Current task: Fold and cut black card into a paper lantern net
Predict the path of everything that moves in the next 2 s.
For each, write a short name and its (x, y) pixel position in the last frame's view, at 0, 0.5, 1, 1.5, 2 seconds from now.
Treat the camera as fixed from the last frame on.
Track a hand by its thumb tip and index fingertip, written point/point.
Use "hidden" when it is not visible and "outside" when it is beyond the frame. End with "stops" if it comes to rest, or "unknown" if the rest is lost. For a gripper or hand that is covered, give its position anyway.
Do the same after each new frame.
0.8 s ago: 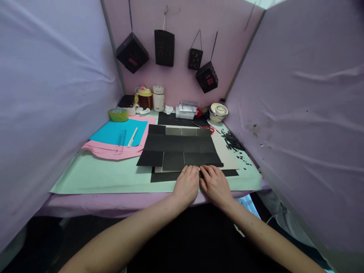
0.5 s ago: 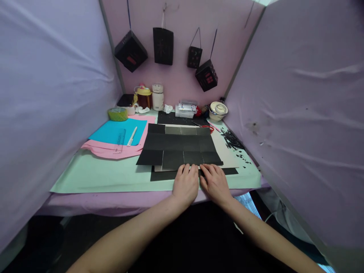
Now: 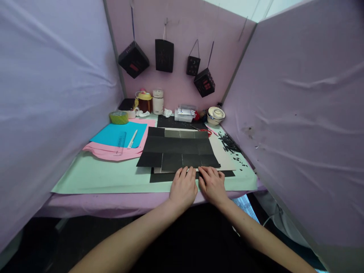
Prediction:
left hand: (195, 182)/(196, 170) (194, 176)/(196, 165) (197, 164)/(196, 167) (195, 162)/(194, 165) (191, 160)/(192, 162)
right hand: (201, 177)/(198, 168) (201, 174)/(200, 164) (204, 165)/(202, 166) (200, 162)/(199, 163) (201, 161)/(200, 162)

